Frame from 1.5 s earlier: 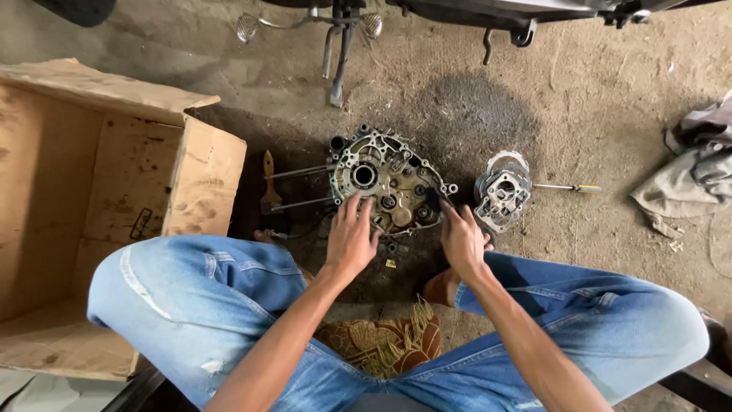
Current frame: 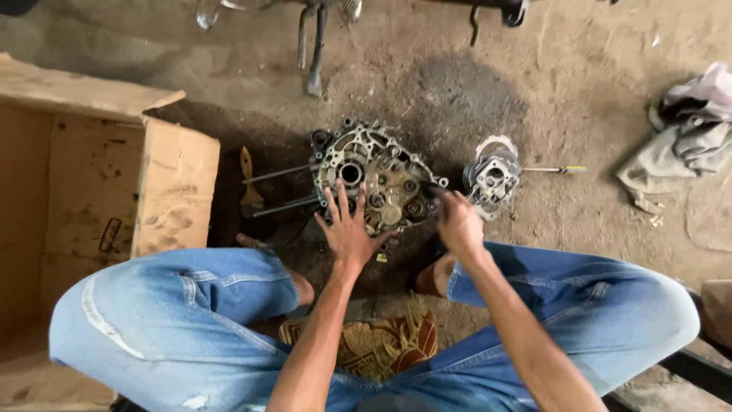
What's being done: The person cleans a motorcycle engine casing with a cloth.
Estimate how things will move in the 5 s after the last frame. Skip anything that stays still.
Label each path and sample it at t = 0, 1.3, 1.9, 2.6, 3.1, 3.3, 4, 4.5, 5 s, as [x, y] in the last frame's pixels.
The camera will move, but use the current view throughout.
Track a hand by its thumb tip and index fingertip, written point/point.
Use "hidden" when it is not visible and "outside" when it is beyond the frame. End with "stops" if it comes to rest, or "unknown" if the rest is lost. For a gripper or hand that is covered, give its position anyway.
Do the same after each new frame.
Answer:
dark cleaning cloth: [435, 195] [431, 197] [421, 209] [438, 193] [417, 208] [423, 216] [415, 202] [418, 205] [422, 186]
right hand: [440, 202]/[436, 189] [430, 217]/[430, 207] [419, 230]/[425, 228] [435, 200]/[436, 182] [425, 229]/[427, 224] [431, 218]/[416, 212] [415, 226]/[408, 207] [417, 221]/[422, 220] [425, 217]/[424, 205]

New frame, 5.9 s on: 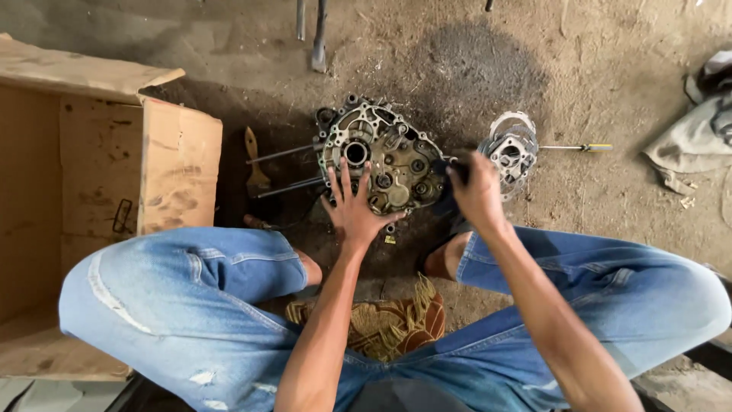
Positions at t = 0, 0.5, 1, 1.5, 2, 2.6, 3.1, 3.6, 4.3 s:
dark cleaning cloth: [448, 177] [443, 182] [452, 189] [433, 207] [412, 209] [426, 195] [405, 210] [409, 201] [420, 187]
left hand: [404, 218]/[367, 163] [405, 218]/[366, 160] [406, 216]/[367, 159] [405, 216]/[367, 159] [401, 218]/[365, 158] [394, 219]/[367, 158] [381, 222]/[365, 160] [384, 226]/[368, 160] [389, 225]/[368, 160]
right hand: [450, 170]/[455, 154] [449, 196]/[440, 186] [456, 190]/[456, 186] [439, 232]/[432, 213] [414, 235]/[406, 211] [435, 219]/[429, 206] [420, 217]/[410, 206] [422, 212]/[410, 202] [444, 205]/[419, 189]

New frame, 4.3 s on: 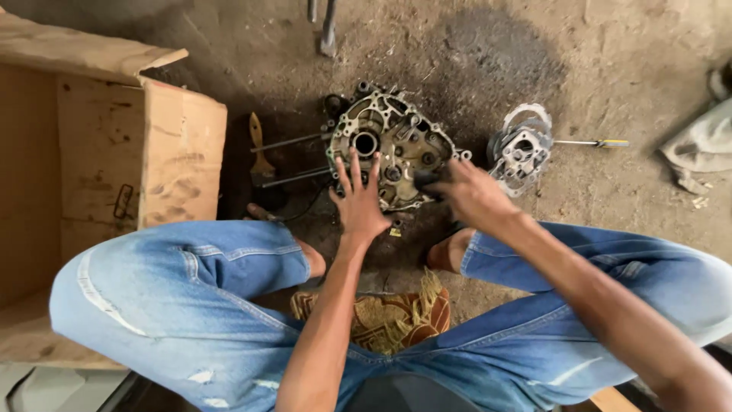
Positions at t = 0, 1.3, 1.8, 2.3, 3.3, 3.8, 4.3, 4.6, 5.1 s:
dark cleaning cloth: [430, 183] [416, 199] [443, 208] [436, 192] [448, 150] [441, 150] [440, 171] [435, 151] [437, 150]
right hand: [455, 202]/[429, 185] [435, 224]/[426, 214] [456, 222]/[448, 205] [464, 236]/[446, 198] [457, 184]/[450, 154] [439, 168]/[443, 153] [441, 192]/[448, 182] [438, 181]/[440, 165] [439, 173]/[439, 163]

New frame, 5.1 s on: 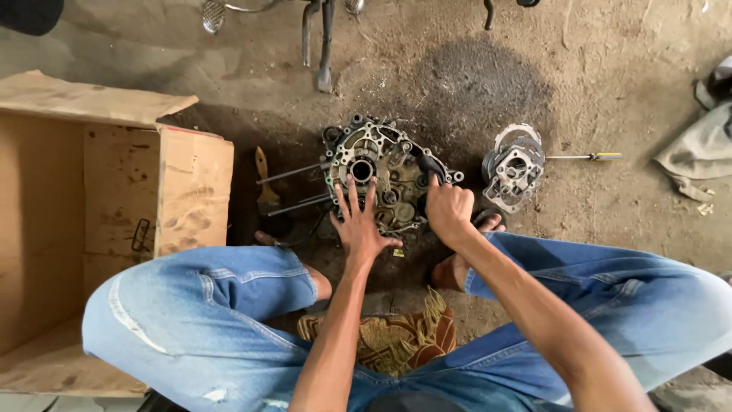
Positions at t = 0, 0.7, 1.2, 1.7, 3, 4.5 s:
dark cleaning cloth: [432, 171] [431, 172] [425, 165] [411, 164] [408, 169] [424, 173]
right hand: [435, 192]/[436, 182] [434, 197]/[435, 190] [424, 190]/[424, 187] [412, 182]/[412, 157] [399, 202]/[395, 169] [421, 200]/[426, 178]

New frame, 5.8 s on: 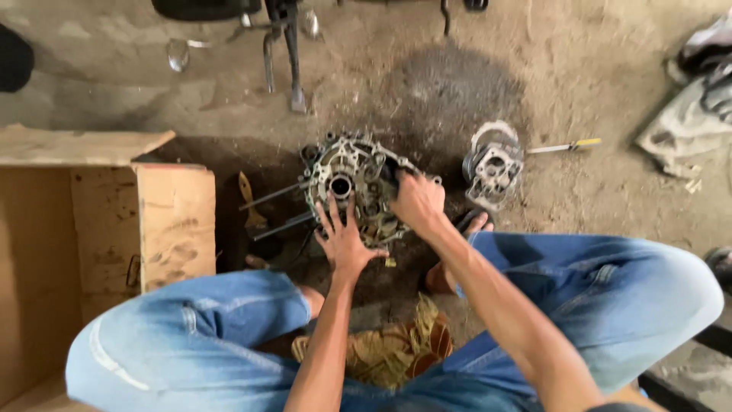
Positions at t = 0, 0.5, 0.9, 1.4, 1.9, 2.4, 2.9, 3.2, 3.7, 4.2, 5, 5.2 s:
dark cleaning cloth: [393, 173] [393, 170] [394, 170] [399, 173] [409, 180] [414, 215] [420, 209] [416, 233] [420, 209] [423, 224] stops
left hand: [388, 255]/[349, 193] [388, 256]/[349, 193] [388, 255]/[349, 193] [389, 254]/[349, 191] [390, 254]/[352, 191] [388, 254]/[352, 191] [389, 253]/[353, 191] [389, 253]/[353, 191] [384, 248]/[352, 192] [389, 254]/[351, 192] [390, 255]/[353, 192] [370, 244]/[354, 192]
right hand: [397, 200]/[400, 181] [392, 195]/[394, 171] [398, 187]/[391, 162] [400, 195]/[397, 165] [405, 205]/[412, 171] [411, 228]/[426, 224] [421, 222]/[429, 205] [422, 238]/[439, 238] [427, 226]/[431, 199] [433, 219]/[425, 203] [442, 227]/[435, 211] [428, 239]/[419, 223]

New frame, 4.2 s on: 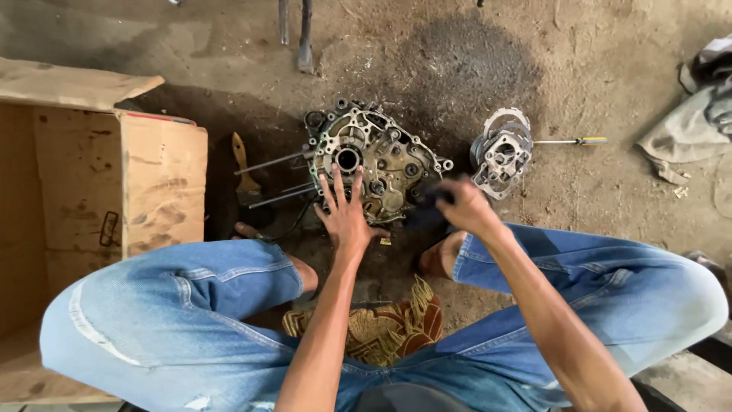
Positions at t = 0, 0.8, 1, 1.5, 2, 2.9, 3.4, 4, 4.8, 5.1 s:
dark cleaning cloth: [428, 208] [427, 211] [421, 208] [460, 186] [436, 188] [421, 202] [427, 196] stops
left hand: [389, 236]/[357, 168] [391, 237]/[360, 168] [369, 223]/[360, 168] [393, 236]/[356, 170] [391, 237]/[360, 168] [391, 236]/[359, 166] [388, 233]/[363, 170] [393, 239]/[360, 168] stops
right hand: [439, 204]/[432, 187] [446, 214]/[441, 197] [430, 224]/[422, 207] [475, 203]/[466, 174] [436, 201]/[435, 179] [417, 220]/[419, 207] [419, 213]/[420, 200] [429, 214]/[427, 192] [428, 217]/[424, 200] [423, 222]/[422, 213]

